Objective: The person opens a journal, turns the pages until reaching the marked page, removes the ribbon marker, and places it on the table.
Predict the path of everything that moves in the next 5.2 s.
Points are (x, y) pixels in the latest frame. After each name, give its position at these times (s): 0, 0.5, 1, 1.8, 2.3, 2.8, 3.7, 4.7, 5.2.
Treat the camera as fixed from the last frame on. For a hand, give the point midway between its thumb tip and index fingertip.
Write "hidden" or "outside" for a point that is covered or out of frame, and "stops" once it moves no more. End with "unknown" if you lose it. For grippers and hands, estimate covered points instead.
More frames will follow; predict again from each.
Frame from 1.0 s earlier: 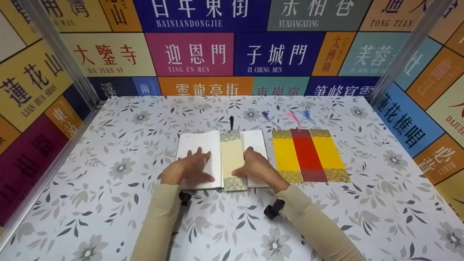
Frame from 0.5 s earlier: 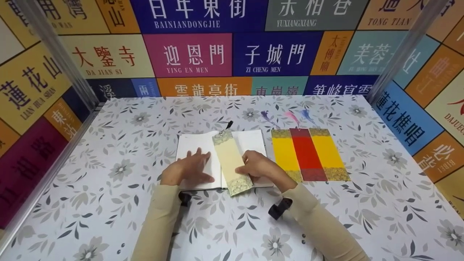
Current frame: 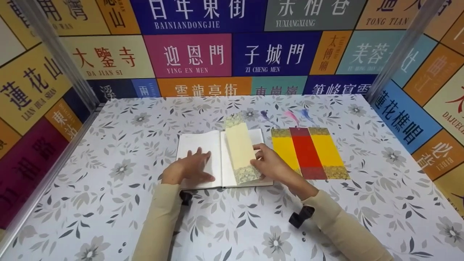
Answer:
cream bookmark with black tassel: (241, 150) (283, 132) (332, 123) (334, 112) (344, 137) (345, 142) (348, 151) stops
right hand: (255, 151) (297, 138) (343, 128) (347, 115) (359, 139) unknown

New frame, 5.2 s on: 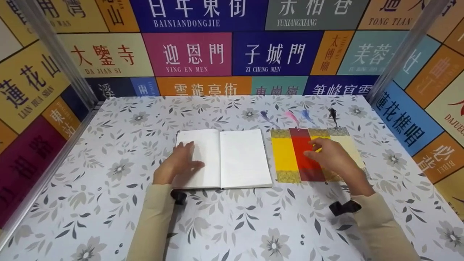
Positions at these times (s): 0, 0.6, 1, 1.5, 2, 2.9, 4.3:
black-covered journal: (220, 159) (221, 159) (221, 159) (220, 159) (221, 158) (223, 156) (244, 154)
left hand: (203, 150) (188, 139) (186, 148) (184, 153) (182, 150) (191, 130) (252, 143)
right hand: (311, 145) (273, 146) (265, 149) (264, 151) (267, 151) (267, 152) (273, 136)

